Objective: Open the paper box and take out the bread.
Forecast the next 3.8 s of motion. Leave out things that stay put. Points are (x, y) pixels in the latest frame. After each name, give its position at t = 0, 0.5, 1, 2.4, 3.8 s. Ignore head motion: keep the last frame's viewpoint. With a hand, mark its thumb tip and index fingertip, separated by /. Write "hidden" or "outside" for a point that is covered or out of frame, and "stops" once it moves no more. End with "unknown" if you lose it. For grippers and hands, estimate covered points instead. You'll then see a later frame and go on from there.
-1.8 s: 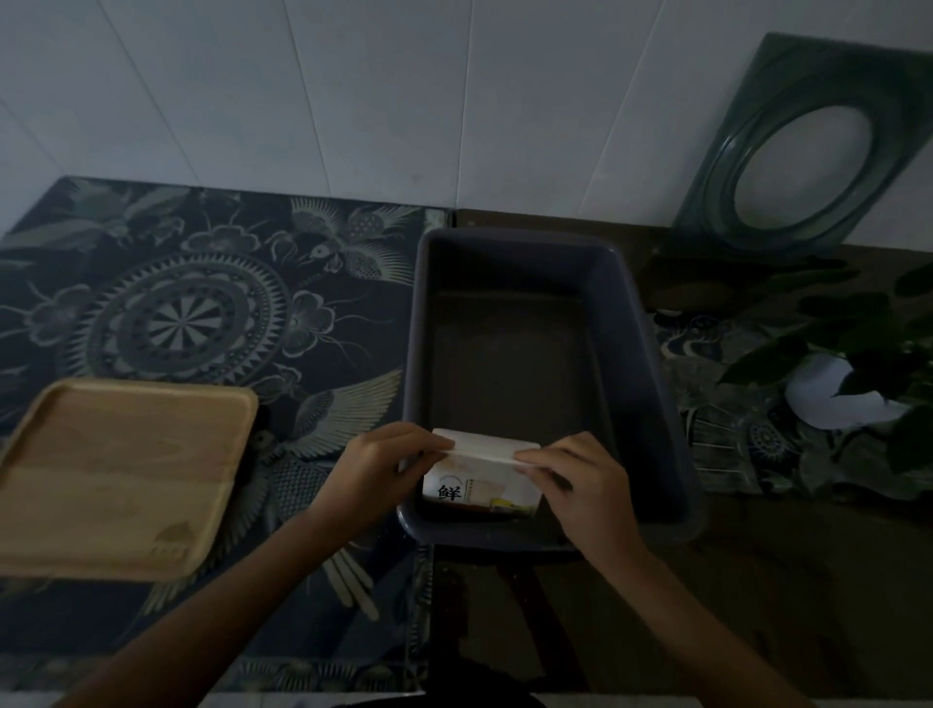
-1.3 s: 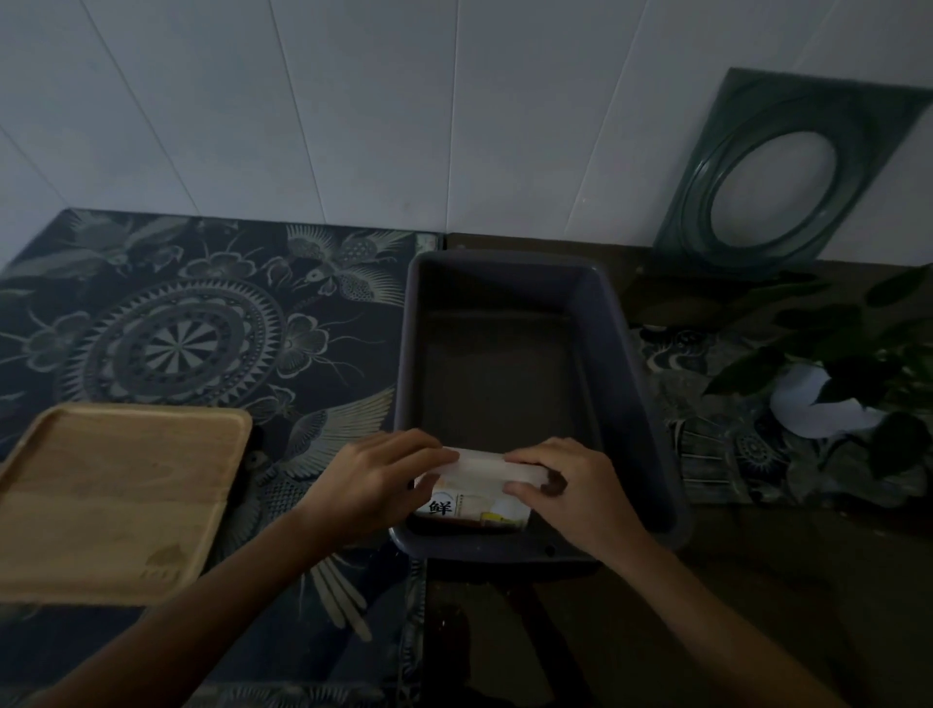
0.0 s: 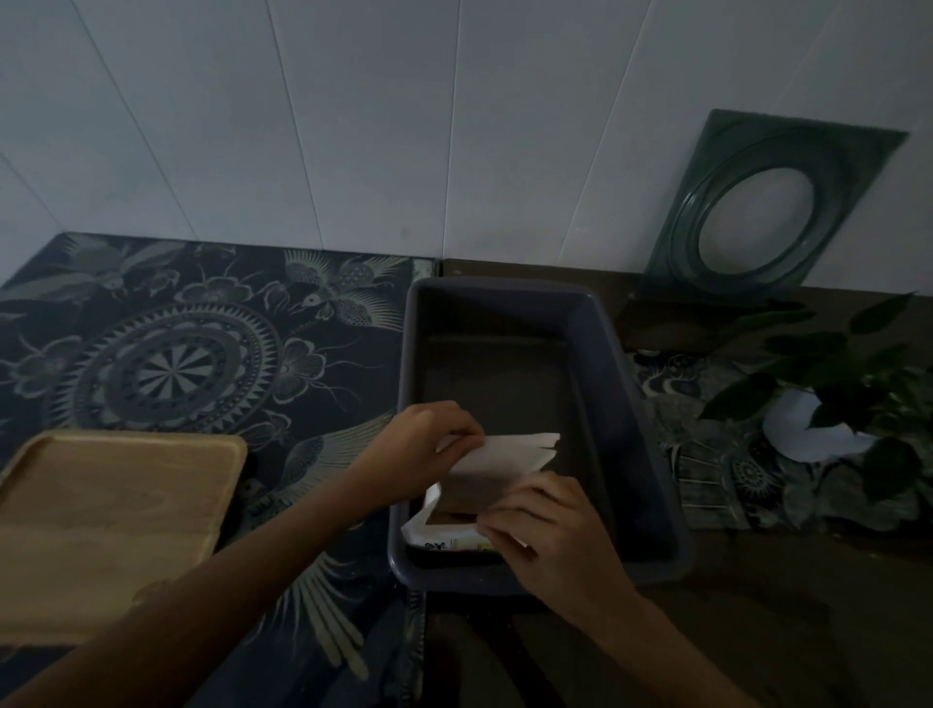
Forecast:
white paper bread bag: (472, 493) (481, 498) (471, 501) (483, 503) (471, 532)
left hand: (479, 437)/(481, 439) (474, 420)/(480, 420) (483, 434)/(486, 436) (471, 426)/(491, 424) (464, 417)/(471, 419)
right hand: (484, 526)/(484, 520) (488, 593)/(487, 583) (486, 496)/(466, 476) (467, 502)/(469, 489) (486, 496)/(486, 452)

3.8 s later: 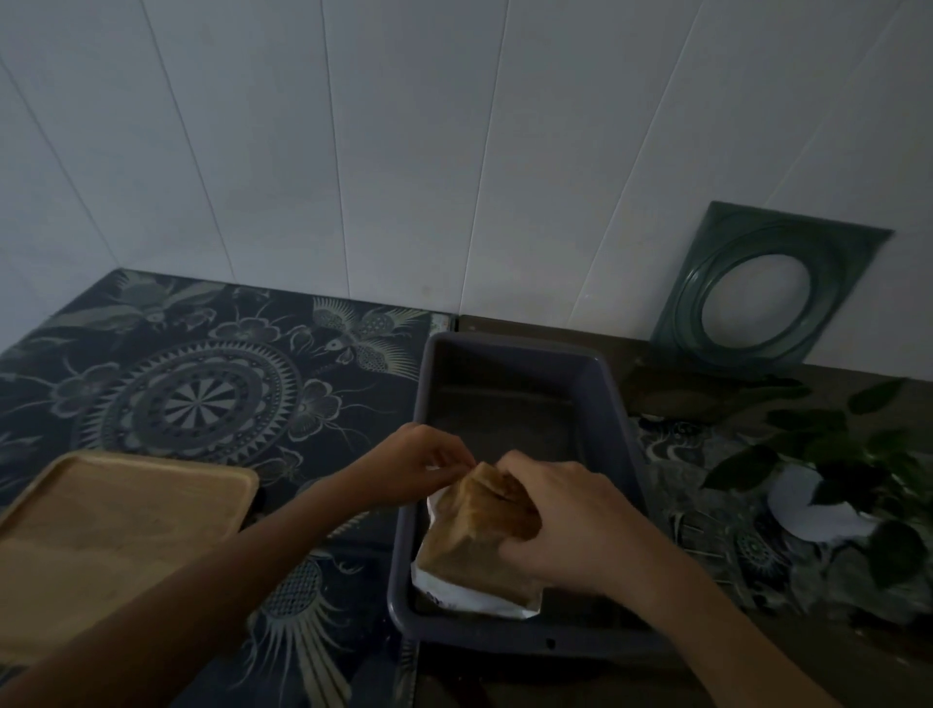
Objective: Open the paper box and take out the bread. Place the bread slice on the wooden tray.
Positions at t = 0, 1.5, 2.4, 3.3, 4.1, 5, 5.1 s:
white paper bread bag: (469, 581) (513, 555) stops
brown bread slice: (475, 546) (370, 432) (164, 513) (134, 580) (129, 579) (111, 580) (108, 579)
left hand: (471, 464)/(477, 467) (330, 430)/(355, 383) (107, 489)/(142, 492) (77, 611)/(88, 605) (74, 613)/(79, 608) (73, 592)/(88, 585) (68, 584)/(83, 583)
right hand: (489, 538)/(491, 497) (403, 412)/(416, 373) (194, 495)/(214, 485) (136, 541)/(160, 526) (180, 534)/(197, 521) (143, 574)/(156, 564) (142, 571)/(160, 557)

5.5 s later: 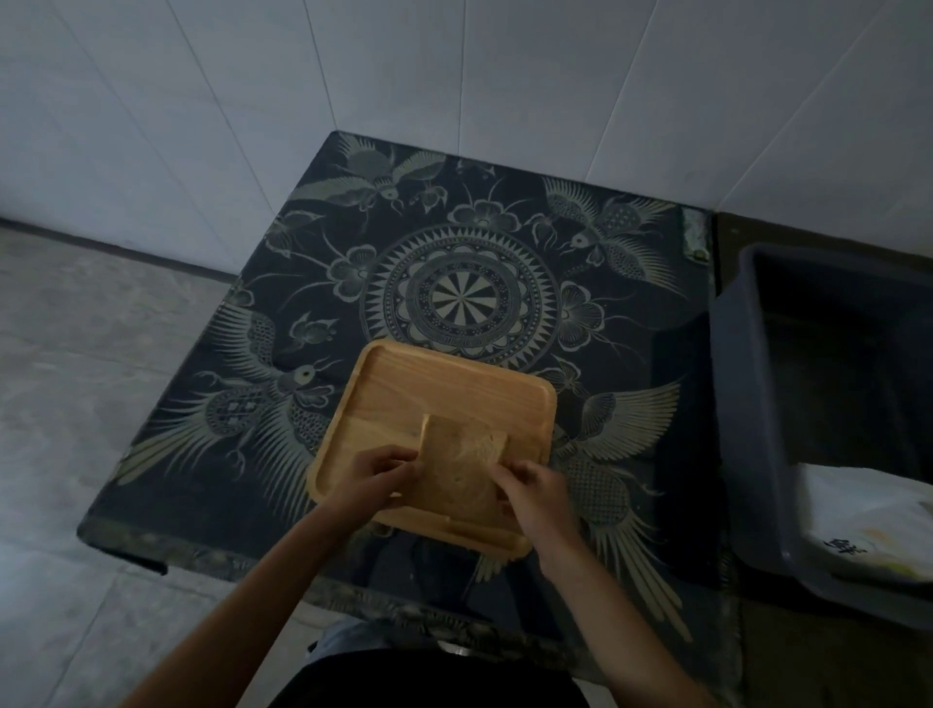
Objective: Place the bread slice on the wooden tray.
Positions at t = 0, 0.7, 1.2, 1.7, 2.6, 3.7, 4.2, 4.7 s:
brown bread slice: (458, 470) (358, 456) (365, 463) stops
brown bread slice: hidden (496, 483) (496, 483) (496, 483) (496, 483) (485, 483) (438, 414) (400, 381)
left hand: (419, 464)/(425, 464) (326, 453)/(329, 454) (328, 464)/(332, 456) (328, 459)/(335, 446) (439, 466)/(443, 449) (453, 484)/(454, 469) (407, 413)/(409, 403) (371, 374)/(372, 365)
right hand: (491, 461)/(486, 471) (394, 448)/(400, 447) (401, 461)/(409, 461) (405, 463)/(417, 447) (545, 464)/(543, 456) (513, 478)/(521, 463) (473, 417)/(481, 405) (429, 384)/(443, 376)

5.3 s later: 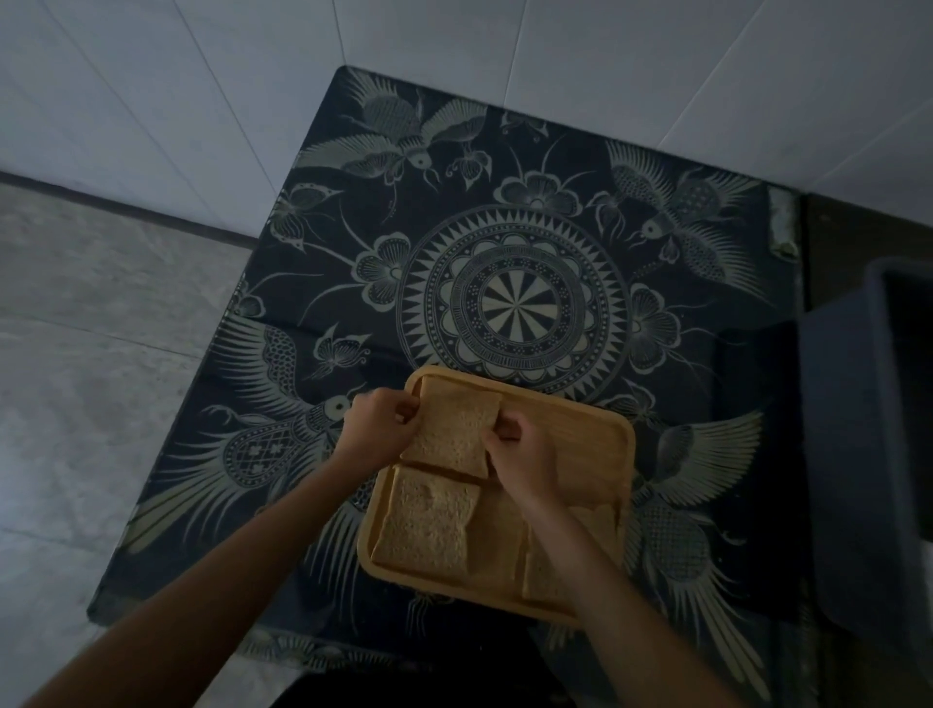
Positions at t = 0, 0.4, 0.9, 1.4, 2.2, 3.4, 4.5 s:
brown bread slice: (563, 556) (563, 556) (563, 556) (565, 550) (558, 557) (563, 548) (573, 459)
left hand: (417, 411)/(421, 404) (407, 417)/(415, 425) (459, 463)/(464, 434) (535, 560)/(518, 522) (531, 578)/(522, 548) (546, 558)/(536, 535) (548, 462)/(544, 446)
right hand: (487, 431)/(495, 417) (487, 432)/(501, 410) (577, 475)/(582, 458) (606, 557)/(604, 552) (596, 574)/(598, 559) (606, 558)/(605, 546) (616, 478)/(616, 465)

